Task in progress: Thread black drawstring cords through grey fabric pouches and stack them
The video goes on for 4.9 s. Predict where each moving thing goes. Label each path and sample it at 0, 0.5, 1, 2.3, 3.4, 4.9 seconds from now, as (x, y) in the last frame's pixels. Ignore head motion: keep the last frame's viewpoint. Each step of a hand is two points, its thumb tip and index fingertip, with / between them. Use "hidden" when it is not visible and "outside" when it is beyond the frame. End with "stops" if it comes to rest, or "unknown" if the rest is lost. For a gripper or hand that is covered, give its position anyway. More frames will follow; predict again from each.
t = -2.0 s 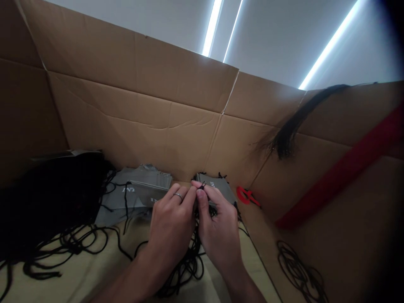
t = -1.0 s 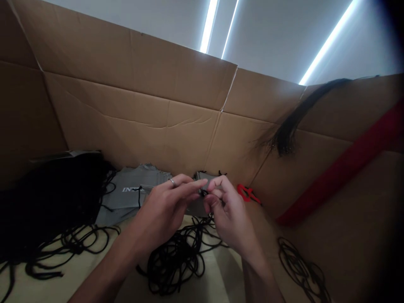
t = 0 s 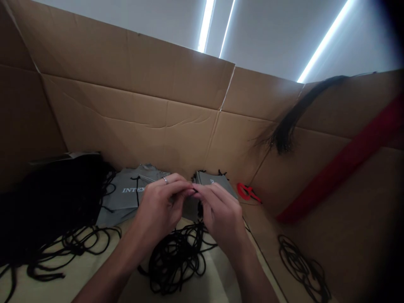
grey INTEX fabric pouch: (192, 209) (191, 200) (190, 208) (198, 213) (195, 213) (182, 223)
black drawstring cord: (196, 191) (201, 188) (199, 191) (204, 195) (201, 195) (186, 195)
left hand: (190, 187)/(197, 193) (184, 184)/(184, 187) (186, 185)/(191, 191) (196, 191)/(196, 195) (197, 191)/(195, 197) (186, 193)/(182, 200)
right hand: (202, 193)/(188, 188) (213, 193)/(201, 199) (210, 195)/(198, 202) (216, 195)/(212, 197) (211, 198)/(203, 200) (191, 202)/(185, 204)

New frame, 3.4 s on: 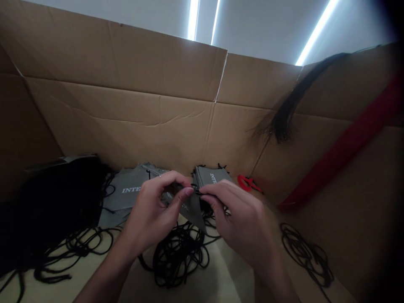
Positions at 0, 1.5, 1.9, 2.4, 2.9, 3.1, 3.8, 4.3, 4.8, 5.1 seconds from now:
grey INTEX fabric pouch: (192, 210) (180, 220) (164, 212) (179, 219) (166, 220) (166, 217) (216, 211) (196, 196) (200, 201) (197, 192)
black drawstring cord: (197, 190) (182, 191) (183, 190) (187, 190) (186, 189) (188, 189) (229, 167) (203, 178) (203, 184) (206, 187)
left hand: (192, 187)/(191, 193) (182, 190)/(179, 197) (169, 181)/(166, 187) (177, 186)/(179, 193) (177, 189)/(183, 194) (180, 190)/(185, 195) (213, 227)/(213, 221) (182, 184)/(191, 183) (184, 184)/(192, 180) (187, 184)/(198, 182)
right hand: (207, 193)/(198, 196) (188, 198)/(182, 200) (212, 186)/(207, 188) (203, 191)/(191, 200) (201, 190)/(190, 198) (195, 190)/(186, 192) (219, 170)/(220, 160) (208, 184)/(205, 173) (210, 194)/(210, 189) (215, 189)/(212, 187)

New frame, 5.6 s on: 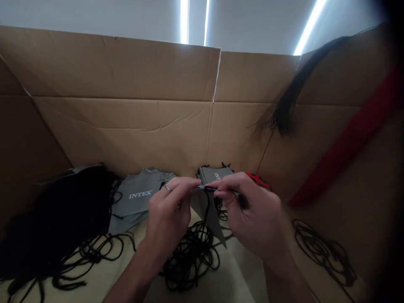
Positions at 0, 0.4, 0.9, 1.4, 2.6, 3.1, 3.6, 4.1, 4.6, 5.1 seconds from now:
grey INTEX fabric pouch: (208, 212) (218, 250) (212, 258) (213, 258) (207, 226) (212, 233) (210, 244) (216, 234) (209, 235) (207, 245)
black drawstring cord: (208, 195) (207, 208) (204, 211) (206, 211) (210, 211) (207, 211) (205, 212) (205, 211) (200, 211) (204, 216)
left hand: (188, 187)/(201, 185) (202, 195)/(213, 200) (204, 198)/(211, 204) (202, 198)/(208, 201) (191, 191)/(203, 190) (192, 191)/(202, 189) (195, 192)/(203, 191) (193, 191)/(203, 190) (191, 192)/(202, 196) (192, 194)/(203, 199)
right hand: (223, 185)/(216, 192) (212, 192)/(210, 198) (218, 199)/(216, 198) (221, 201)/(215, 199) (219, 190)/(211, 196) (209, 186)/(206, 185) (211, 189)/(213, 200) (215, 189)/(211, 182) (214, 185)/(210, 197) (220, 187)/(206, 195)

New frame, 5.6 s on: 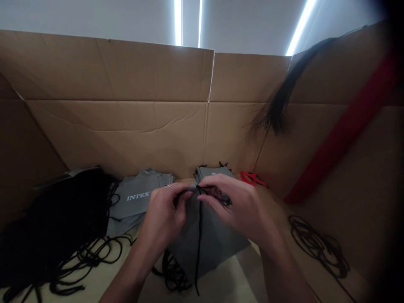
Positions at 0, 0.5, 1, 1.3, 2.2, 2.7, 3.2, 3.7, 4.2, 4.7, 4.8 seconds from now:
grey INTEX fabric pouch: (205, 237) (205, 223) (203, 232) (203, 231) (203, 257) (210, 238) (212, 251) (204, 242) (186, 209) (206, 222) (206, 222)
black drawstring cord: (201, 215) (200, 210) (201, 211) (200, 210) (214, 220) (202, 211) (204, 215) (197, 213) (211, 182) (206, 186) (210, 184)
left hand: (187, 192)/(200, 190) (187, 191)/(199, 186) (188, 192)/(198, 193) (186, 191)/(197, 190) (201, 204)/(209, 183) (190, 187)/(199, 187) (198, 193)/(209, 196) (191, 190)/(202, 190) (171, 179)/(176, 182) (187, 183)/(190, 193) (191, 185)/(196, 191)
right hand: (201, 198)/(201, 188) (212, 185)/(208, 186) (225, 183)/(213, 185) (215, 187)/(207, 182) (210, 183)/(213, 189) (209, 181)/(204, 180) (217, 186)/(211, 198) (215, 193)/(192, 195) (269, 191)/(255, 206) (217, 179)/(211, 179) (215, 179)/(215, 176)

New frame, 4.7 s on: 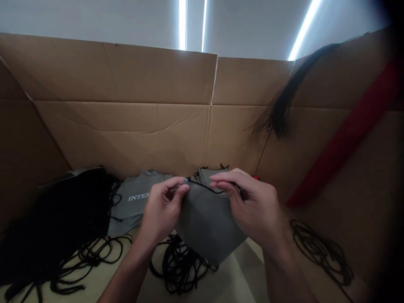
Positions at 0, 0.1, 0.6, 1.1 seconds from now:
left hand: (188, 184)/(192, 194) (193, 186)/(198, 192) (204, 189)/(212, 191) (199, 191)/(208, 188)

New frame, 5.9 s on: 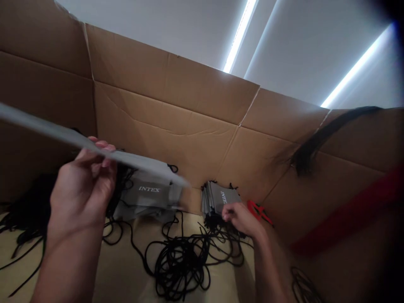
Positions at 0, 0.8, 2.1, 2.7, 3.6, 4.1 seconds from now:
grey INTEX fabric pouch: hidden (185, 132) (206, 206) (200, 204) (206, 198) (205, 205)
black drawstring cord: hidden (213, 189) (254, 197) (251, 196) (263, 192) (258, 196)
right hand: (221, 213)/(226, 218) (218, 200)/(216, 201) (267, 196)/(267, 196) (262, 198)/(263, 197) (279, 198)/(281, 196) (276, 199)/(278, 197)

